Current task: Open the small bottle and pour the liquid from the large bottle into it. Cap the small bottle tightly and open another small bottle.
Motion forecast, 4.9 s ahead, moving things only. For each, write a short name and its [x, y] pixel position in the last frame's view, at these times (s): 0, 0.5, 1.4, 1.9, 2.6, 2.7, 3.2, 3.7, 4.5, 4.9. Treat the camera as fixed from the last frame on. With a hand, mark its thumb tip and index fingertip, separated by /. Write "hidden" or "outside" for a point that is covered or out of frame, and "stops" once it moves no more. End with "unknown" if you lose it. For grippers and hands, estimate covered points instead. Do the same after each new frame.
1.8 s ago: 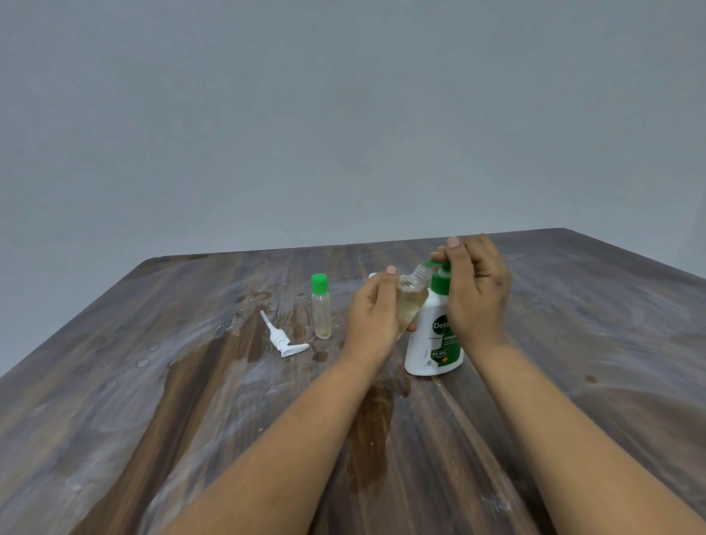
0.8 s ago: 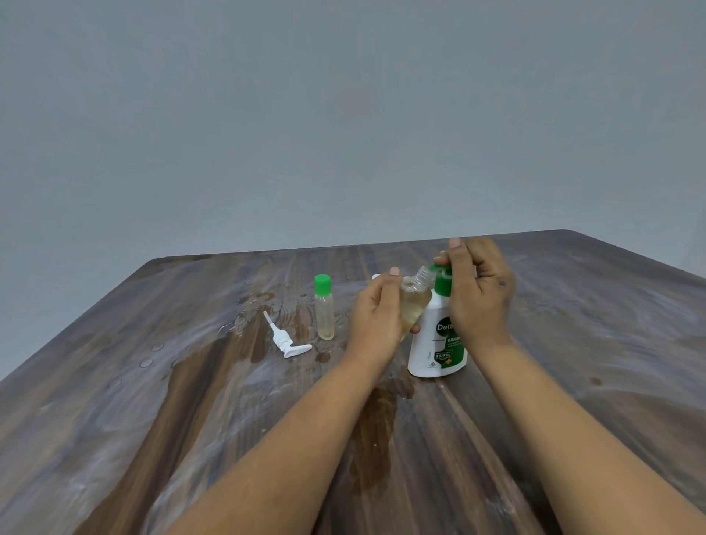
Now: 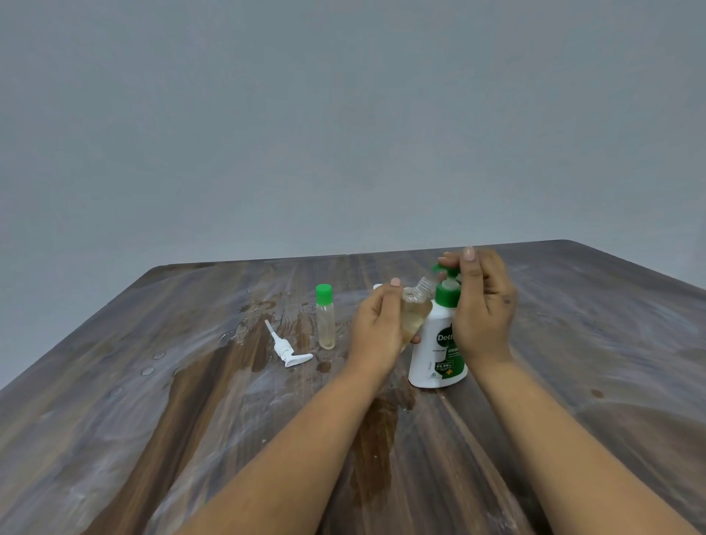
small clear pump bottle: [413, 313] [413, 314] [413, 314] [413, 314] [413, 314] [413, 315] [410, 311] [359, 310] [237, 333] [238, 336]
white pump cap: [285, 350] [285, 350] [285, 350] [285, 350] [285, 350] [285, 350] [285, 350] [285, 350] [278, 345] [277, 292]
left hand: [395, 277]/[421, 300] [397, 278]/[421, 299] [396, 277]/[421, 301] [395, 277]/[421, 300] [396, 278]/[421, 301] [395, 277]/[421, 299] [389, 275]/[419, 288] [387, 295]/[375, 290] [257, 321]/[244, 315] [258, 339]/[242, 314]
right hand: [471, 247]/[445, 258] [471, 248]/[447, 258] [457, 253]/[441, 265] [458, 250]/[441, 264] [462, 250]/[441, 264] [458, 251]/[439, 267] [456, 289]/[440, 265] [432, 304]/[429, 258] [278, 352]/[280, 342] [290, 289]/[285, 288]

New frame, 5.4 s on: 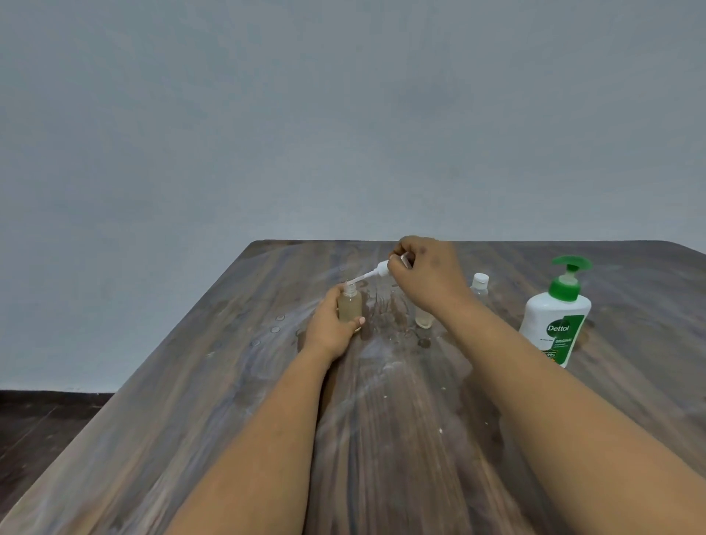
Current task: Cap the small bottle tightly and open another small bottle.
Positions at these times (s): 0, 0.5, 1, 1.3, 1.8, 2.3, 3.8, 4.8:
white pump cap: [384, 268] [360, 262] [352, 271] stops
left hand: [362, 318]/[346, 286] [361, 306]/[345, 282] [361, 311]/[353, 287] [361, 310]/[352, 286] [363, 310]/[353, 284] [362, 309]/[351, 284] [362, 310]/[355, 289] [355, 303]/[353, 286]
right hand: [400, 255]/[395, 264] [350, 273]/[349, 251] [345, 284]/[352, 274] [350, 285]/[341, 276] [340, 285]/[358, 277] [333, 281]/[352, 275] [336, 290]/[355, 280] [343, 286]/[353, 273]

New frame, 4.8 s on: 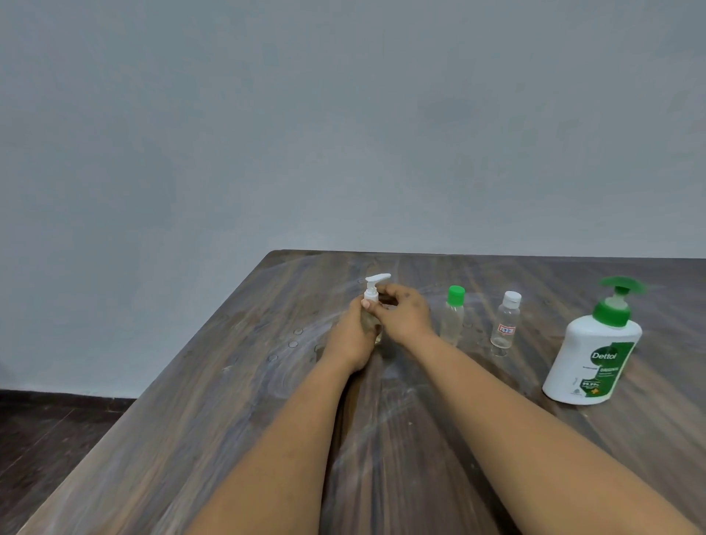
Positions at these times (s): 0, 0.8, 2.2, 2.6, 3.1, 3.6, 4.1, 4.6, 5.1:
slim clear bottle: [451, 324] [452, 322] [440, 324] [439, 323] [440, 323] [440, 325] [433, 318] [421, 316] [531, 328]
green screw cap: [456, 295] [453, 292] [443, 294] [442, 293] [442, 291] [443, 291] [463, 302] [461, 332] hidden
left hand: [377, 320]/[373, 301] [467, 332]/[428, 293] [452, 331]/[444, 310] [450, 333]/[444, 311] [447, 334]/[444, 313] [448, 333]/[443, 312] [442, 328]/[439, 309] [428, 321]/[418, 313] [552, 320]/[558, 316]
right hand: [364, 301]/[374, 288] [447, 299]/[453, 287] [441, 304]/[431, 293] [444, 300]/[435, 296] [439, 298]/[425, 292] [427, 299]/[427, 285] [458, 302]/[456, 297] [453, 332]/[458, 316] [654, 300]/[627, 269]

